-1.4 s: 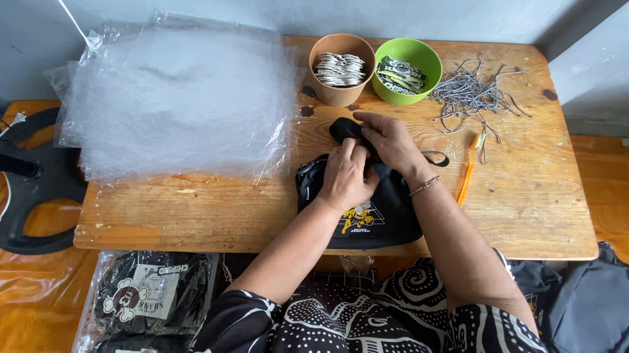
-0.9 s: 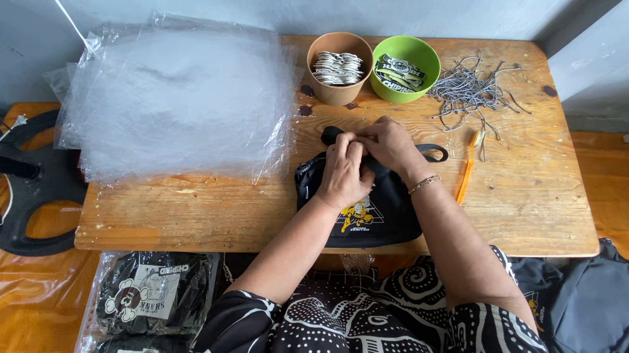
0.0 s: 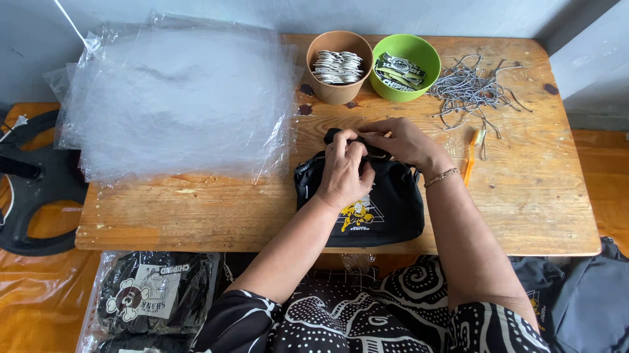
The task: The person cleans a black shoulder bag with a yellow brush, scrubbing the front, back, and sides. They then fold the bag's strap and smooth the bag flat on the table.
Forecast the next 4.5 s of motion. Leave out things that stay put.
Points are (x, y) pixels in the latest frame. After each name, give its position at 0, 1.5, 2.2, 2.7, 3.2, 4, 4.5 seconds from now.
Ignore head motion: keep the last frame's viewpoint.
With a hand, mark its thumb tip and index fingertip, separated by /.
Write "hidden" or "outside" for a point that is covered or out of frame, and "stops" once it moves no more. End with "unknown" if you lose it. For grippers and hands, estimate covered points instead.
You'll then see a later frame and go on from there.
left hand: (367, 166)/(362, 157) (373, 167)/(360, 135) (373, 161)/(359, 133) (374, 162)/(361, 133) (372, 161)/(361, 132) (367, 153)/(361, 145) (370, 159)/(360, 149)
right hand: (363, 139)/(358, 129) (424, 158)/(424, 143) (405, 105)/(413, 92) (406, 102)/(409, 88) (398, 114)/(396, 87) (350, 128)/(340, 107) (366, 127)/(364, 142)

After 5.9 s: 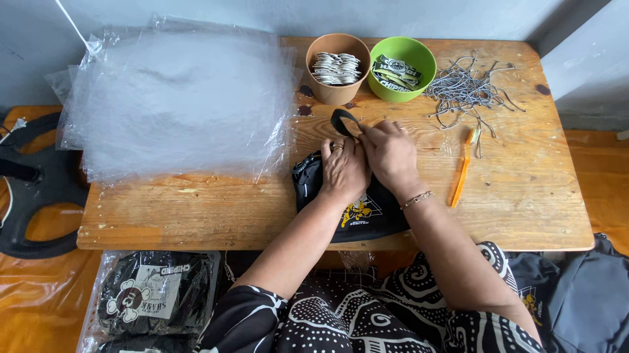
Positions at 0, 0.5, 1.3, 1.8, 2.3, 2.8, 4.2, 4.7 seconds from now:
left hand: (366, 161)/(361, 152) (362, 161)/(357, 154) (362, 159)/(353, 132) (358, 158)/(360, 126) (352, 153)/(347, 127) (349, 152)/(344, 137) (357, 168)/(350, 164) (357, 171)/(349, 165)
right hand: (359, 136)/(360, 127) (372, 165)/(363, 142) (376, 161)/(369, 145) (374, 159)/(364, 126) (366, 150)/(357, 136) (368, 153)/(362, 137) (368, 149)/(366, 147) (374, 164)/(373, 155)

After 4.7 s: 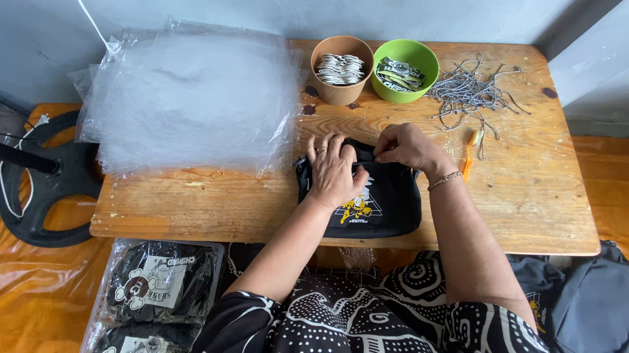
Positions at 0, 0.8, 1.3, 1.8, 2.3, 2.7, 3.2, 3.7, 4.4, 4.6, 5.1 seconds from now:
black shoulder bag with yellow and white print: (360, 190) (361, 193) (361, 194) (362, 196) (367, 195) (368, 192) (370, 183) (365, 181) (365, 179) (365, 180) (380, 161)
left hand: (359, 168)/(351, 162) (361, 170)/(353, 168) (362, 170)/(354, 169) (364, 171)/(357, 172) (371, 165)/(366, 163) (374, 163)/(369, 158) (370, 151)/(365, 144) (369, 146)/(361, 141) (369, 146)/(363, 137) (369, 143)/(361, 137) (363, 119)/(350, 110)
right hand: (377, 163)/(376, 154) (372, 165)/(366, 149) (377, 167)/(372, 160) (368, 162)/(362, 146) (379, 158)/(379, 149) (379, 156)/(378, 148) (374, 136)/(368, 132) (380, 141)/(377, 125) (386, 144)/(379, 140) (379, 159)/(379, 143) (403, 140)/(409, 133)

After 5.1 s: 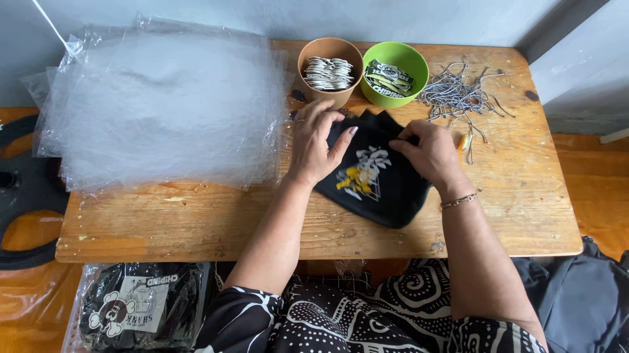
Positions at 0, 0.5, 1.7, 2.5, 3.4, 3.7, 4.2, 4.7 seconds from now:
black shoulder bag with yellow and white print: (371, 170) (344, 182) (346, 184) stops
left hand: (355, 128)/(340, 119) (365, 147)/(342, 159) (369, 154)/(358, 163) (368, 157)/(359, 145) (371, 159)/(362, 141) (376, 158)/(362, 138) (381, 168)/(365, 132) (384, 167)/(365, 132)
right hand: (393, 146)/(399, 139) (365, 165)/(378, 142) (367, 165)/(366, 167) (359, 155)/(357, 147) (368, 123)/(371, 163) (370, 153)/(364, 149) (364, 156)/(357, 142) (358, 154)/(351, 156)

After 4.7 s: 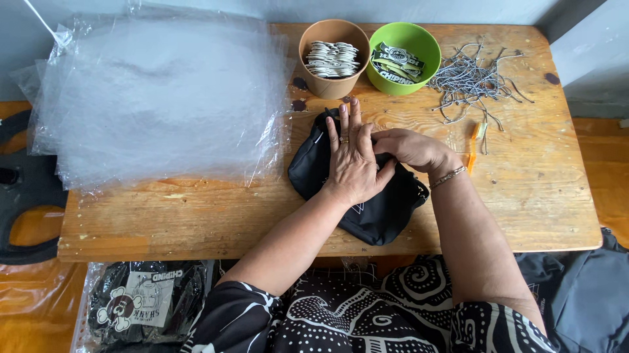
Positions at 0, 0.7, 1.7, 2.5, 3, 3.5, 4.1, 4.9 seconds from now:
black shoulder bag with yellow and white print: (358, 177) (358, 183) (365, 183) (366, 182) (364, 180) (364, 179) (371, 180) (370, 179)
left hand: (393, 161)/(373, 124) (388, 178)/(375, 141) (371, 156)/(356, 149) (371, 171)/(354, 148) (354, 152)/(341, 148) (349, 146)/(341, 139) (346, 151)/(352, 137) (386, 176)/(362, 141)
right hand: (366, 147)/(358, 149) (376, 148)/(376, 154) (370, 189)/(383, 152) (361, 189)/(385, 149) (360, 188)/(384, 149) (336, 199)/(356, 160) (369, 168)/(370, 150) (365, 177)/(373, 142)

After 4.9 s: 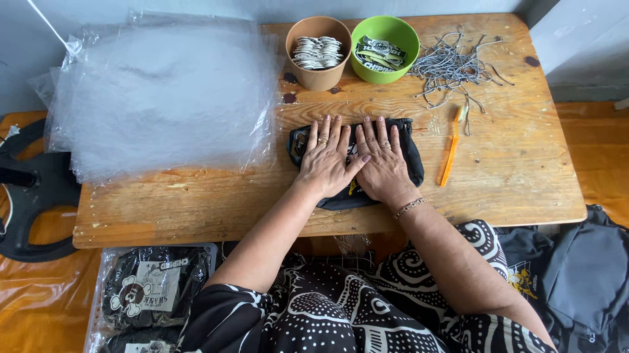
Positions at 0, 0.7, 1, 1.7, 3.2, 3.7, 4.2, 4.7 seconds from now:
black shoulder bag with yellow and white print: (357, 163) (357, 161) (362, 163) (362, 164) (370, 155) (371, 154) (368, 158) (366, 155)
left hand: (369, 158)/(348, 127) (330, 139)/(314, 121) (332, 141)/(320, 128) (327, 126)/(323, 114) (313, 104)/(310, 119) (334, 117)/(330, 111) (344, 126)/(340, 121) (334, 128)/(333, 117)
right hand: (352, 161)/(359, 128) (349, 157)/(358, 125) (354, 150)/(361, 114) (360, 144)/(366, 137) (381, 134)/(393, 132) (375, 136)/(386, 133) (370, 136)/(382, 118) (337, 165)/(351, 130)

